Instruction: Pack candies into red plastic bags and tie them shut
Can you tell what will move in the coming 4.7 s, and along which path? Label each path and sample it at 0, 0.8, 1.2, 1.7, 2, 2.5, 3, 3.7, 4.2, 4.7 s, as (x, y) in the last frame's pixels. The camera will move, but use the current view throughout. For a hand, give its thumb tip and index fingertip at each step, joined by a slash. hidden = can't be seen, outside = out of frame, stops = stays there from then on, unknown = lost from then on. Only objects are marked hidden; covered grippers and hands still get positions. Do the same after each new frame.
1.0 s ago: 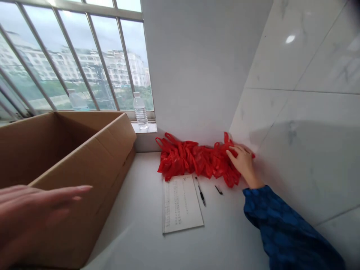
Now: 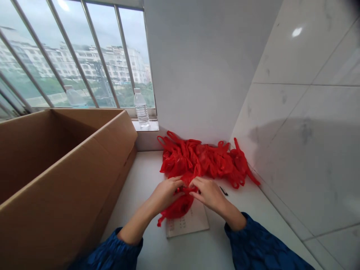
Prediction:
red plastic bag of candies: (179, 203) (191, 199) (186, 192) (182, 198) (184, 202) (189, 198) (188, 197) (177, 200) (185, 198) (182, 206)
left hand: (184, 192)/(187, 190) (189, 194)/(192, 193) (176, 181)/(177, 182) (175, 183)/(179, 176) (181, 187)/(181, 188) (174, 193)/(186, 175) (171, 195)/(177, 192) (155, 189)/(154, 197) (183, 213)/(186, 203) unknown
right hand: (191, 193)/(190, 189) (197, 192)/(201, 188) (202, 183)/(204, 187) (197, 188)/(199, 187) (195, 190)/(192, 188) (200, 189)/(201, 184) (201, 185)/(205, 191) (185, 208)/(183, 207) (207, 188)/(204, 182) (208, 199)/(201, 188)

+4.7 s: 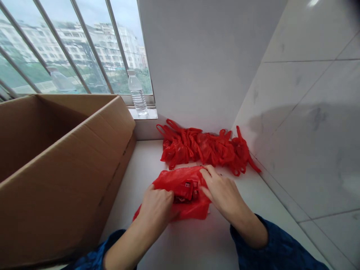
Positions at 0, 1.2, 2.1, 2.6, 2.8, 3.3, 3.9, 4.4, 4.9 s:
small white paper slip: hidden hidden hidden (194, 184) (193, 183) (188, 178) (192, 179) stops
right hand: (208, 186)/(202, 176) (211, 188)/(201, 172) (209, 188)/(201, 175) (211, 185)/(202, 169) (213, 185)/(203, 168) (202, 175)/(198, 174) (199, 173)/(200, 178) stops

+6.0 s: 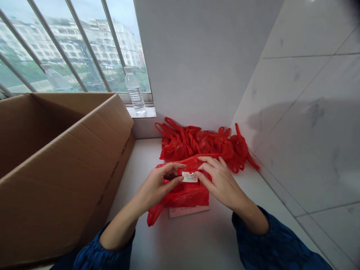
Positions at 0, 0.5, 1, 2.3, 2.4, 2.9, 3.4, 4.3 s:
left hand: (182, 177)/(186, 169) (175, 176)/(177, 181) (173, 184)/(177, 185) (180, 180)/(180, 177) (180, 177)/(180, 176) (185, 170)/(180, 181) (173, 192)/(177, 193) (138, 165)/(131, 143)
right hand: (197, 172)/(198, 176) (198, 179)/(195, 169) (198, 197)/(192, 177) (203, 202)/(199, 180) (203, 202)/(200, 180) (203, 199)/(200, 179) (199, 219)/(195, 196) (235, 159)/(236, 167)

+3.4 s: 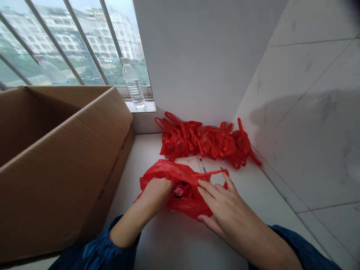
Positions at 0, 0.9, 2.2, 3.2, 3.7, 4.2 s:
red plastic bag of candies: (183, 191) (182, 180) (185, 182) (181, 180) (183, 175) (181, 181)
left hand: (172, 188)/(177, 189) (135, 161)/(128, 138) (183, 157)/(187, 143) (170, 145)/(171, 143) (163, 142)/(164, 141) (176, 170)/(178, 165)
right hand: (199, 215)/(195, 192) (238, 156)/(239, 163) (189, 139)/(189, 143) (202, 182)/(213, 183) (207, 188)/(217, 189) (187, 189)/(187, 158)

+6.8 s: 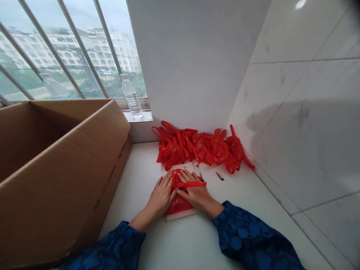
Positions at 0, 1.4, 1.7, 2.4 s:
red plastic bag of candies: (179, 195) (174, 187) (174, 184) (177, 184)
left hand: (177, 189)/(177, 175) (177, 173)/(178, 168) unknown
right hand: (178, 191)/(178, 174) (204, 171)/(201, 169) (193, 181)/(191, 173) (198, 176)/(196, 177)

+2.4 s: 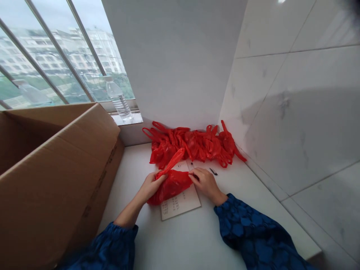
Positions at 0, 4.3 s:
red plastic bag of candies: (170, 184) (65, 209)
left hand: (167, 173)/(166, 179) (27, 239)/(41, 227)

